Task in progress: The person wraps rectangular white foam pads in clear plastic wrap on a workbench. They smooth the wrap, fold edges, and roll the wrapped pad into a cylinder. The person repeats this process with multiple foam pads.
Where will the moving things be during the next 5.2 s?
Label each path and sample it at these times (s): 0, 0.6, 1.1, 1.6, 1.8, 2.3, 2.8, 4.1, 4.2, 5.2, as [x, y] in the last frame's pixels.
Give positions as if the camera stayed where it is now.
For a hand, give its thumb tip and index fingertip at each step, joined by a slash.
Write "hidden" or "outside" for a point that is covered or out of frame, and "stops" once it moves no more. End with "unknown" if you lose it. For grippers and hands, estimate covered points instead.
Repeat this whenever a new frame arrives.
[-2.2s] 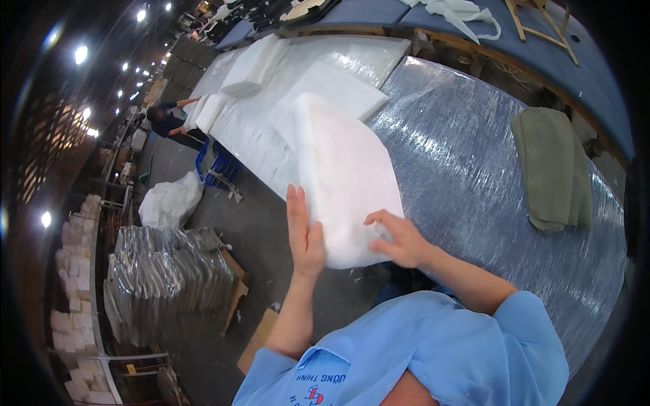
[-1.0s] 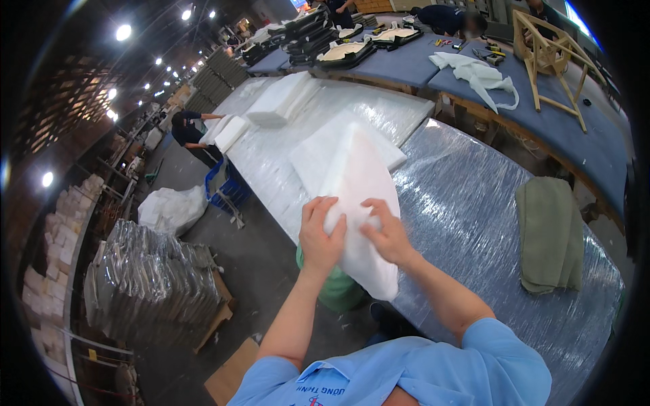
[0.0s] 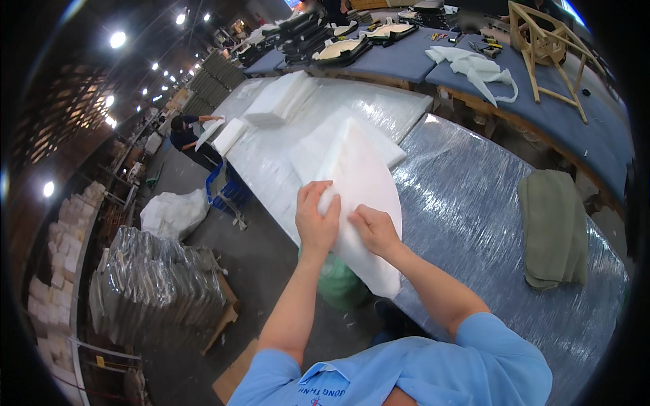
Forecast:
white batting-covered foam cushion: [362, 200] [363, 201] [369, 211] [373, 215] [377, 216] [379, 215] [368, 224] [370, 221] [370, 219] [393, 220]
left hand: [335, 198]/[330, 183] [338, 208]/[329, 190] [368, 260]/[343, 231] [379, 295]/[344, 248] [383, 286]/[361, 249] [377, 279]/[369, 245] [355, 277]/[346, 247] [348, 277]/[340, 248] [342, 277]/[334, 246] [390, 142]/[403, 132]
right hand: [350, 216]/[357, 222] [365, 208]/[371, 208] [362, 242]/[367, 243] [388, 235]/[384, 234] [389, 238]/[388, 236] [386, 240]/[387, 239] [369, 263]/[369, 263] [387, 238]/[388, 242] [390, 234]/[391, 239] [383, 171]/[405, 182]

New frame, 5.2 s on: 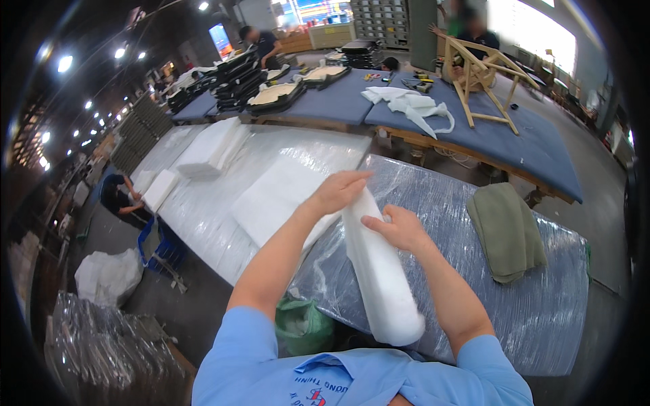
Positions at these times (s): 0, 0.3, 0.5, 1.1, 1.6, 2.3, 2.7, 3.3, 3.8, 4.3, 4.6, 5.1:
white batting-covered foam cushion: [378, 264] [377, 265] [377, 267] [370, 268] [367, 265] [372, 263] [373, 267] [371, 268] [370, 269] [363, 267] [374, 269] [366, 273]
left hand: [363, 189]/[371, 177] [365, 195]/[375, 186] [369, 190]/[371, 191] [363, 172]/[366, 192] [350, 208]/[343, 186] [353, 212]/[325, 174] [352, 211]/[331, 174] [349, 209]/[333, 174] [351, 209]/[336, 171] [345, 210]/[334, 177] [353, 208]/[350, 183] [346, 205]/[347, 188]
right hand: [364, 219]/[381, 226] [371, 214]/[378, 223] [370, 210]/[375, 222] [358, 197]/[360, 209] [356, 188]/[357, 205] [345, 184]/[353, 192] [342, 179]/[345, 193] [343, 179]/[338, 193] [353, 179]/[346, 187] [354, 198]/[352, 203] [366, 208]/[362, 211] [370, 220]/[367, 226]

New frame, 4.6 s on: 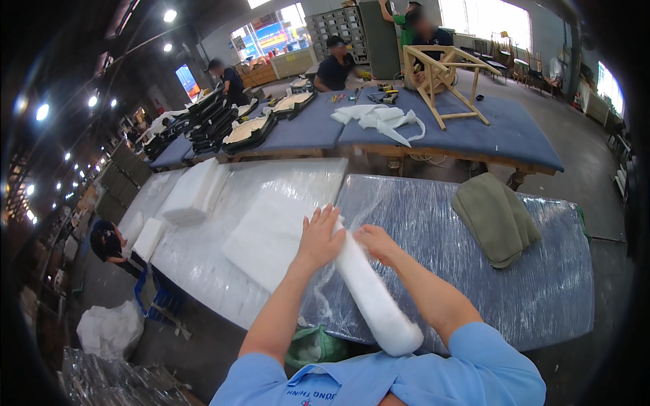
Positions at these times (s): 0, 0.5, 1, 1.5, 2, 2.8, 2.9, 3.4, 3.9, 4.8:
white batting-covered foam cushion: [372, 284] [366, 290] [364, 289] [364, 289] [356, 291] [354, 296] [356, 295] [360, 298] [359, 298] [356, 290]
left hand: [341, 232]/[334, 208] [334, 230]/[332, 214] [321, 220]/[329, 210] [331, 228]/[329, 214] [322, 227]/[321, 208] [336, 235]/[341, 223] [334, 236]/[339, 224] [337, 235]/[342, 224] [331, 234]/[337, 224] [325, 303]/[311, 290]
right hand: [353, 229]/[349, 233] [359, 240]/[357, 246] [352, 233]/[350, 244] [348, 236]/[348, 243] [360, 244]/[357, 250] [366, 260]/[366, 265] [363, 274]/[362, 275] [374, 285]/[376, 281] [393, 310]/[390, 308] [381, 289]/[374, 286]

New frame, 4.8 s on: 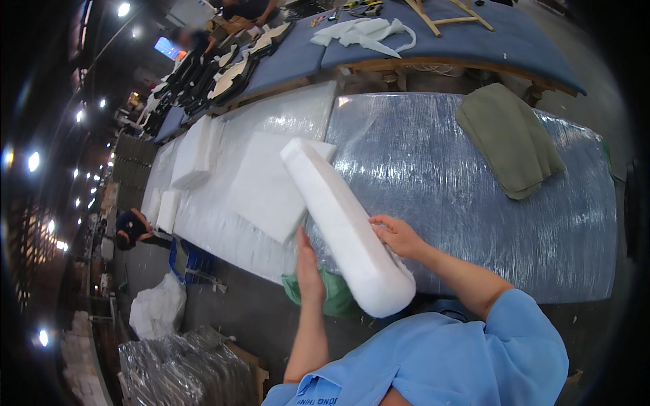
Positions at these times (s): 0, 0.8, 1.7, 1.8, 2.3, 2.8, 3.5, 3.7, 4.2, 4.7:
white batting-covered foam cushion: [345, 229] [333, 247] [372, 236] [366, 256] [375, 249] [391, 239] [393, 244] [393, 243] [391, 244] [390, 248]
left hand: [303, 252]/[295, 236] [300, 245]/[289, 231] [346, 230]/[358, 215] [346, 249]/[358, 234] [346, 248]/[333, 222] [387, 237]/[363, 203] [368, 215]/[364, 193] [369, 219]/[360, 191] [403, 268]/[380, 233] [397, 267]/[374, 233]
right hand: [372, 228]/[367, 223] [374, 239]/[365, 226] [367, 218]/[366, 205] [368, 236]/[365, 227] [375, 229]/[375, 240] [401, 227]/[405, 234] [376, 195]/[376, 205] [392, 207]/[394, 211] [420, 261]/[422, 263] [419, 275]/[418, 269]

